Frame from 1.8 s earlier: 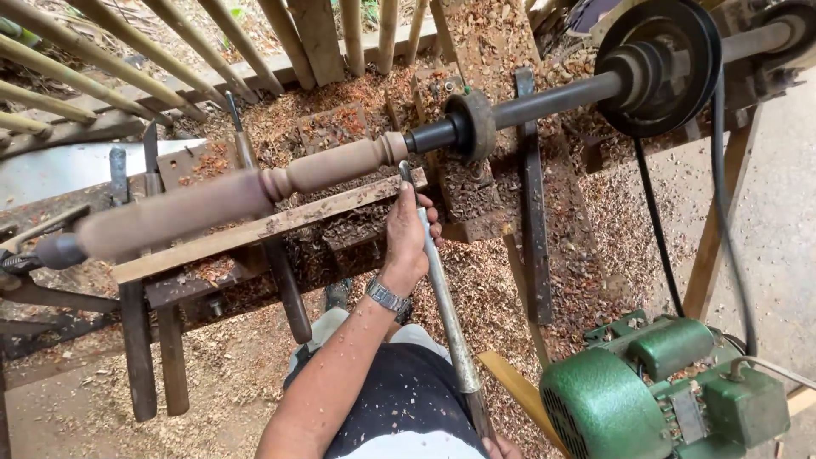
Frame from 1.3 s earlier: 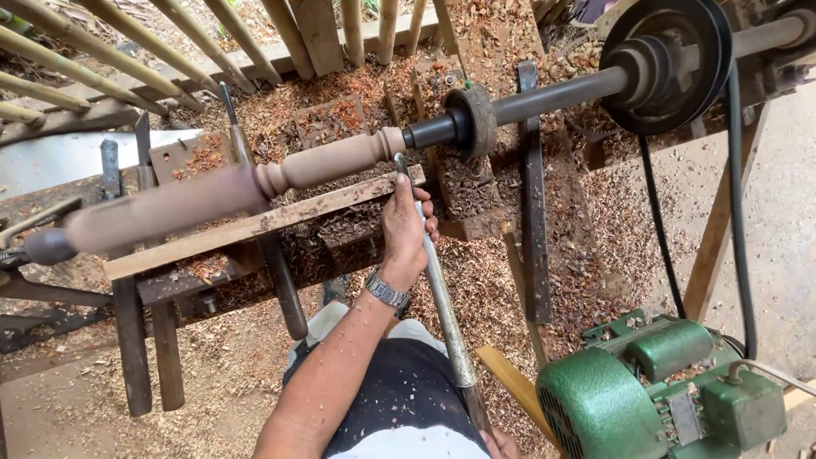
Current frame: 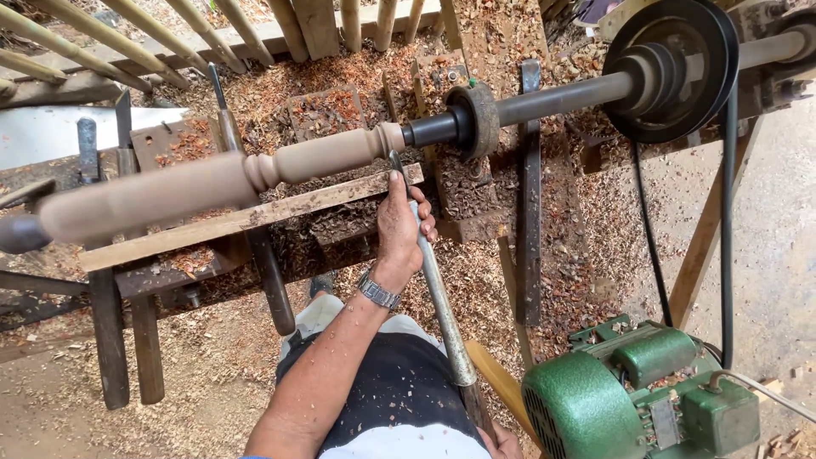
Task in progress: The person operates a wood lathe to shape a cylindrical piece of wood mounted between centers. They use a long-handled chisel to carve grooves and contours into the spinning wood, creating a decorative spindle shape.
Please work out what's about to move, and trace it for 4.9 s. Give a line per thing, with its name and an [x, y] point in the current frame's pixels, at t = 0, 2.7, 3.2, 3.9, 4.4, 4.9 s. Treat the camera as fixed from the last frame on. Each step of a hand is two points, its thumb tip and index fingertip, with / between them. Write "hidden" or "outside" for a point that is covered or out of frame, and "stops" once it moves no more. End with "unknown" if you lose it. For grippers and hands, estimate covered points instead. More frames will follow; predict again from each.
gouge with long silver shaft and wooden handle: [446, 319] [384, 350] [277, 231] [291, 233] stops
left hand: [391, 175]/[418, 198] [311, 277]/[330, 287] [227, 319]/[231, 306] [191, 290]/[195, 281] [55, 324]/[67, 317] outside
right hand: [478, 429]/[476, 413] [440, 433]/[447, 424] [290, 318]/[310, 292] [414, 302]/[430, 291] unknown

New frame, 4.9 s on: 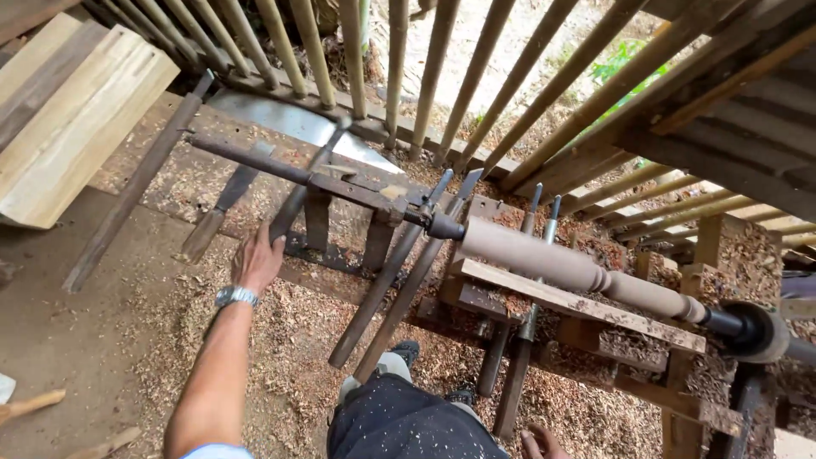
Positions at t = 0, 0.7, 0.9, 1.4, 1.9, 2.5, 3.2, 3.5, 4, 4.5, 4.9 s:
wide chisel with long dark handle: [288, 212] [442, 369] [520, 400] outside outside outside outside outside outside outside outside
left hand: [279, 239]/[263, 221] [441, 362]/[433, 349] [536, 421]/[532, 402] [694, 392]/[695, 391] [699, 351]/[696, 365] [701, 353]/[697, 364] [701, 351]/[691, 360] [693, 347]/[685, 356] [693, 348]/[682, 359] [693, 351]/[685, 360] [707, 353]/[694, 366]
right hand: [523, 431]/[533, 425] [526, 437]/[546, 408] outside outside outside outside outside outside outside outside outside

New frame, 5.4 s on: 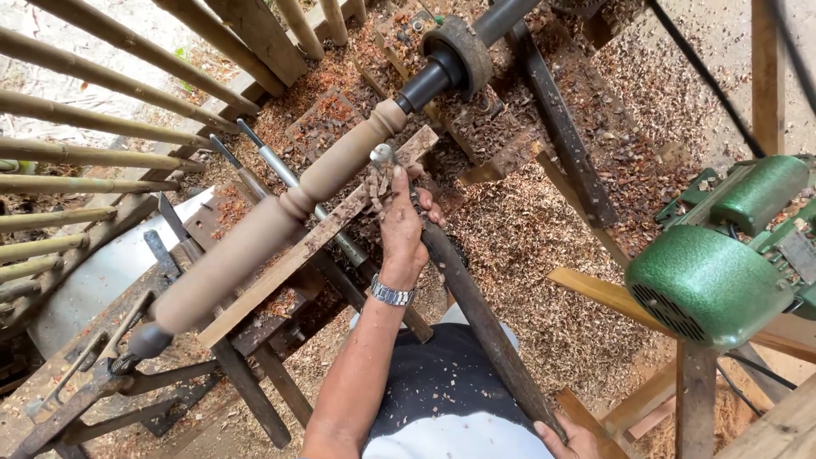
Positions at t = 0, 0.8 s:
left hand: [398, 172]/[421, 173] [383, 189]/[408, 184]

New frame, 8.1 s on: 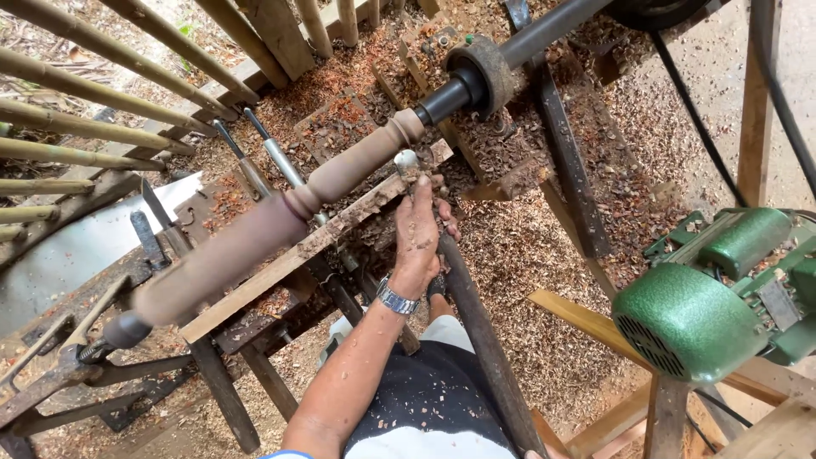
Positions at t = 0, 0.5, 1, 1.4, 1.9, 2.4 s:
wide chisel with long dark handle: [472, 310] [472, 317] [463, 318] [455, 317] [450, 320] [442, 327]
left hand: [421, 180]/[442, 182] [415, 177]/[437, 183] [405, 187]/[428, 186] [400, 187]/[421, 189] [391, 194]/[415, 193] [382, 204]/[404, 202]

